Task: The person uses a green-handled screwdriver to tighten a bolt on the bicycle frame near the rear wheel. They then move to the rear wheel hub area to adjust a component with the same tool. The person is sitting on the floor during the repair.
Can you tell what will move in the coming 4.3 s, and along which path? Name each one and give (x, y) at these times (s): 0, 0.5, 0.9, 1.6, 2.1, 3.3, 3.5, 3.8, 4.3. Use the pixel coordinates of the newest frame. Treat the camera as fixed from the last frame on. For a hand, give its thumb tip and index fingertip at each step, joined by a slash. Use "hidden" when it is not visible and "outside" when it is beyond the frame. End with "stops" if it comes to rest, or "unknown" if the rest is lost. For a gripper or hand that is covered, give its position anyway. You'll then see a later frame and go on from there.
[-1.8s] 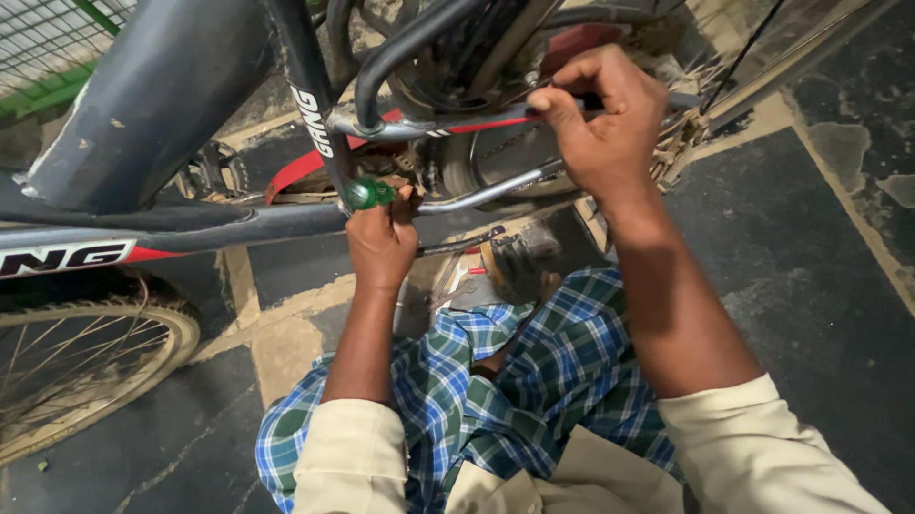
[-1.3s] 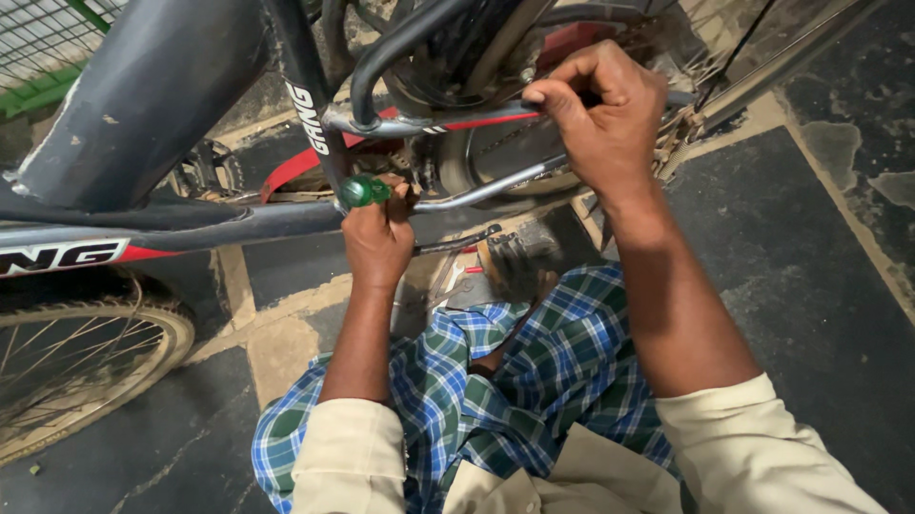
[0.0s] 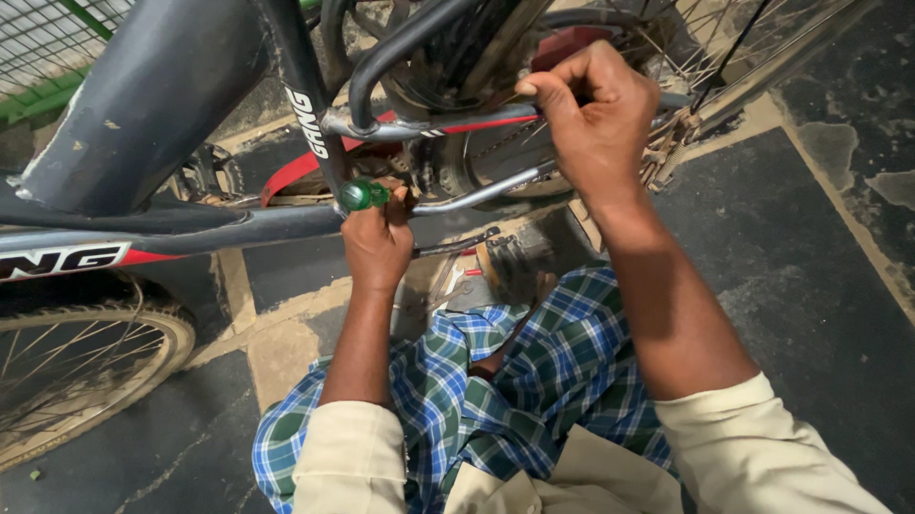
right hand: (524, 73)/(550, 93) (480, 193)/(520, 132) (462, 164)/(531, 78) (515, 104)/(551, 87) (515, 92)/(534, 75) (493, 106)/(589, 31) (487, 111)/(578, 25) (482, 224)/(510, 167) (523, 89)/(547, 86)

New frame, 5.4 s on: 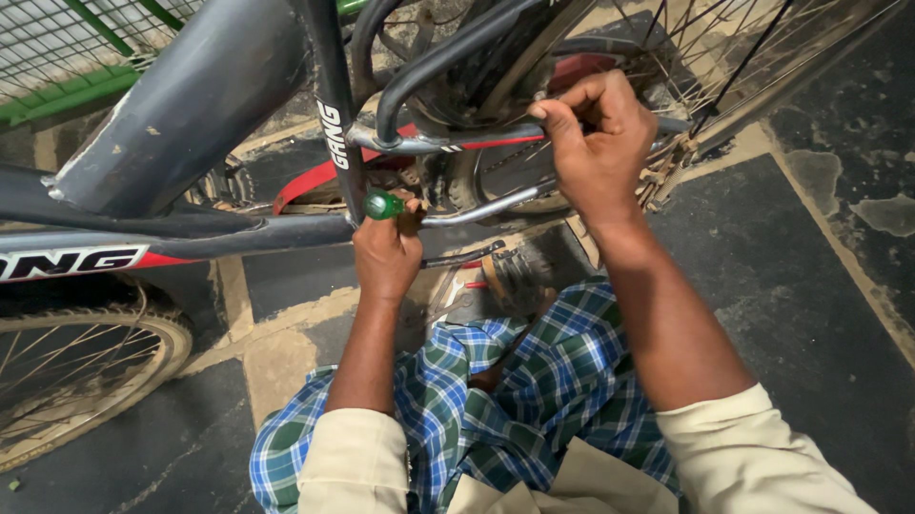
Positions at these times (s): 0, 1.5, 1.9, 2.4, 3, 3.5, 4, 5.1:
green-handled screwdriver: (386, 206) (386, 200) (386, 201) (386, 202) (386, 204) (409, 207) hidden (420, 183)
left hand: (406, 210)/(406, 199) (409, 208)/(411, 196) (407, 207)/(408, 198) (405, 206)/(408, 197) (406, 208)/(408, 197) (405, 216)/(412, 195) (429, 217)/(416, 199) (408, 206)/(410, 177)
right hand: (536, 96)/(564, 107) (540, 165)/(564, 158) (533, 103)/(574, 93) (536, 101)/(574, 96) (540, 89)/(571, 101) (480, 204)/(497, 194) (407, 230)/(395, 211) (410, 196)/(403, 182)

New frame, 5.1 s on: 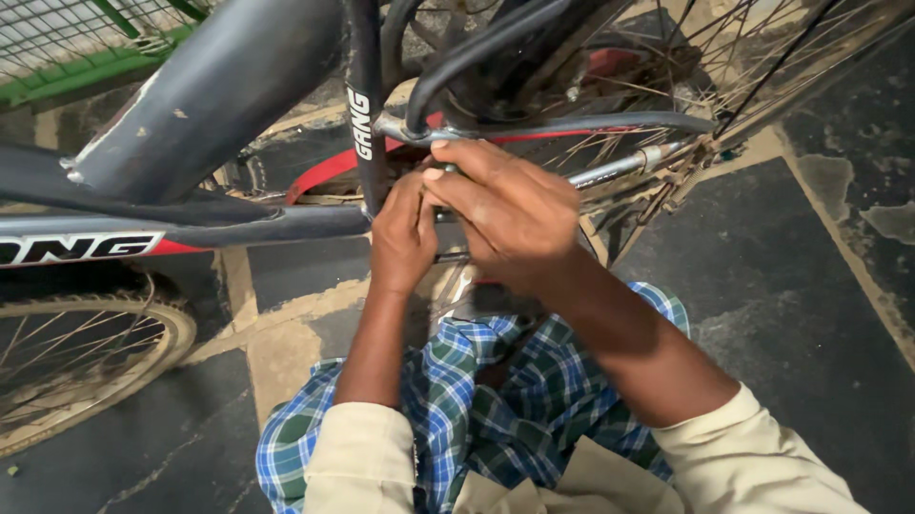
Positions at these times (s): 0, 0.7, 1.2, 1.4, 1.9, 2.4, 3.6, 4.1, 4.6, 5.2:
green-handled screwdriver: (443, 174) (441, 179) (441, 170) (441, 175) (450, 194) hidden (419, 183) (406, 185) (401, 188) (397, 184)
left hand: (425, 198)/(429, 169) (399, 202)/(401, 190) (413, 205)/(419, 178) (416, 205)/(422, 177) (418, 205)/(424, 183) (425, 208)/(424, 190) (419, 214)/(422, 179) (420, 213)/(427, 185) (414, 213)/(423, 187) (424, 197)/(436, 179)
right hand: (439, 186)/(435, 171) (423, 206)/(440, 183) (433, 196)/(442, 179) (431, 200)/(445, 183) (432, 210)/(464, 184) (429, 203)/(400, 183) (462, 332)/(451, 323) (810, 135)/(792, 124) (777, 122)/(776, 122) (766, 157)/(781, 153)

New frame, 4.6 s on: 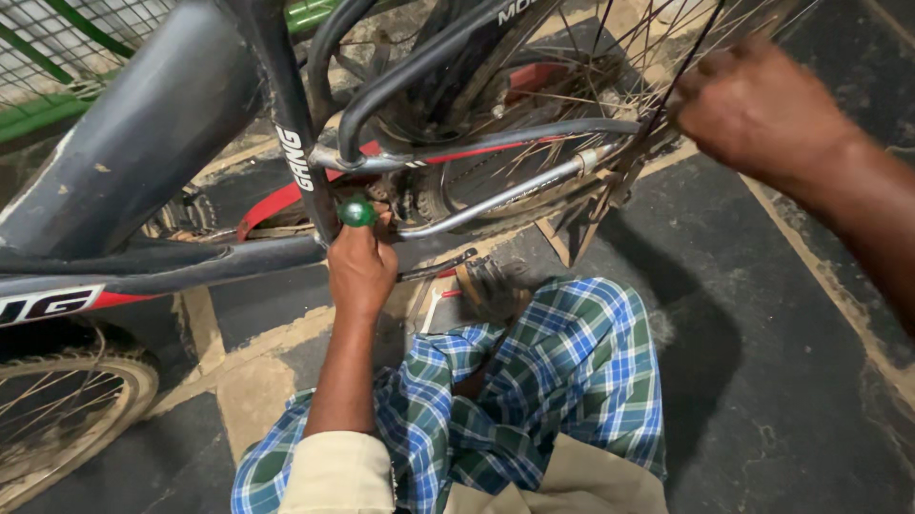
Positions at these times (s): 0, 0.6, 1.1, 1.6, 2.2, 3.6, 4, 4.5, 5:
green-handled screwdriver: (357, 213) (354, 208) (342, 205) (355, 221) (595, 289) (639, 219) (631, 209) (644, 216) (660, 217)
left hand: (374, 236)/(379, 209) (384, 218)/(393, 200) (384, 208)/(392, 194) (387, 218)/(394, 202) (549, 233)/(578, 212) (595, 184)/(644, 146) (594, 179)/(641, 137) (598, 191)/(659, 140) (608, 198)/(684, 142)
right hand: (706, 117)/(706, 117) (703, 150)/(716, 145) (705, 132)/(721, 123) (711, 135)/(723, 128) (688, 140)/(700, 147) (723, 138)/(742, 131) (702, 135)/(720, 126) (733, 135)/(745, 131) (721, 141)/(738, 122)

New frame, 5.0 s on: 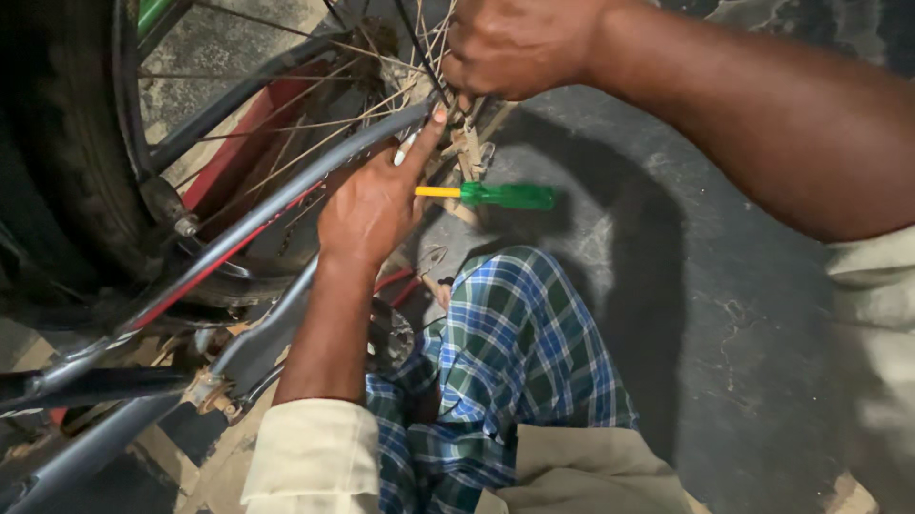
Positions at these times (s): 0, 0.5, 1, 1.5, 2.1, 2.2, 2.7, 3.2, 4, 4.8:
left hand: (418, 198)/(441, 112) (415, 193)/(432, 111) (413, 192)/(428, 114) (411, 191)/(427, 112) (416, 193)/(425, 126) (416, 191)/(425, 130) (413, 195)/(423, 129) (410, 191)/(419, 126) (415, 175)/(416, 121) (409, 193)/(428, 121)
right hand: (477, 88)/(479, 60) (483, 66)/(503, 63) (496, 83)/(507, 75) (483, 81)/(504, 73) (464, 100)/(482, 95) (464, 109)/(483, 104) (467, 115)/(489, 105) (448, 128)/(465, 127) (473, 87)/(482, 78) (474, 68)/(493, 58)

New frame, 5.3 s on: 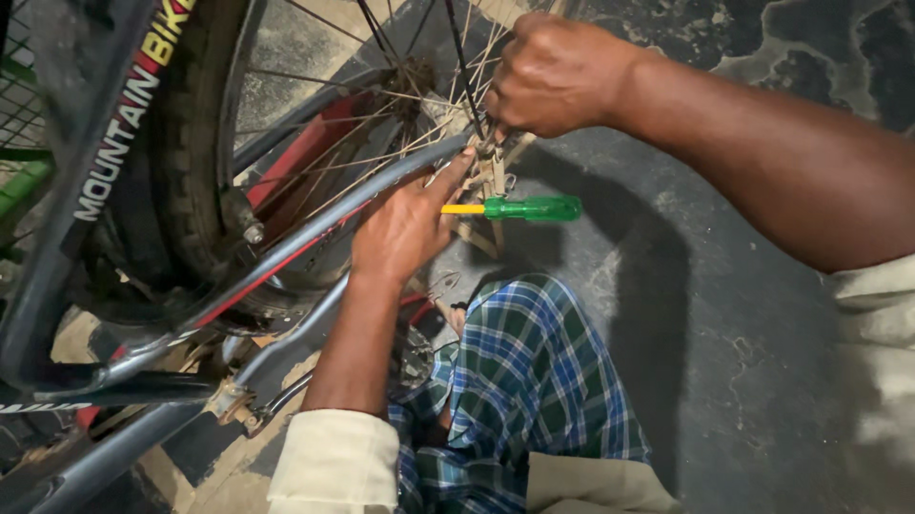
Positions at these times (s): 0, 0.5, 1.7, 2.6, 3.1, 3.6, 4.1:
right hand: (515, 114)/(534, 92) (524, 103)/(551, 101) (516, 100)/(541, 98) (517, 105)/(541, 105) (510, 104)/(522, 96) stops

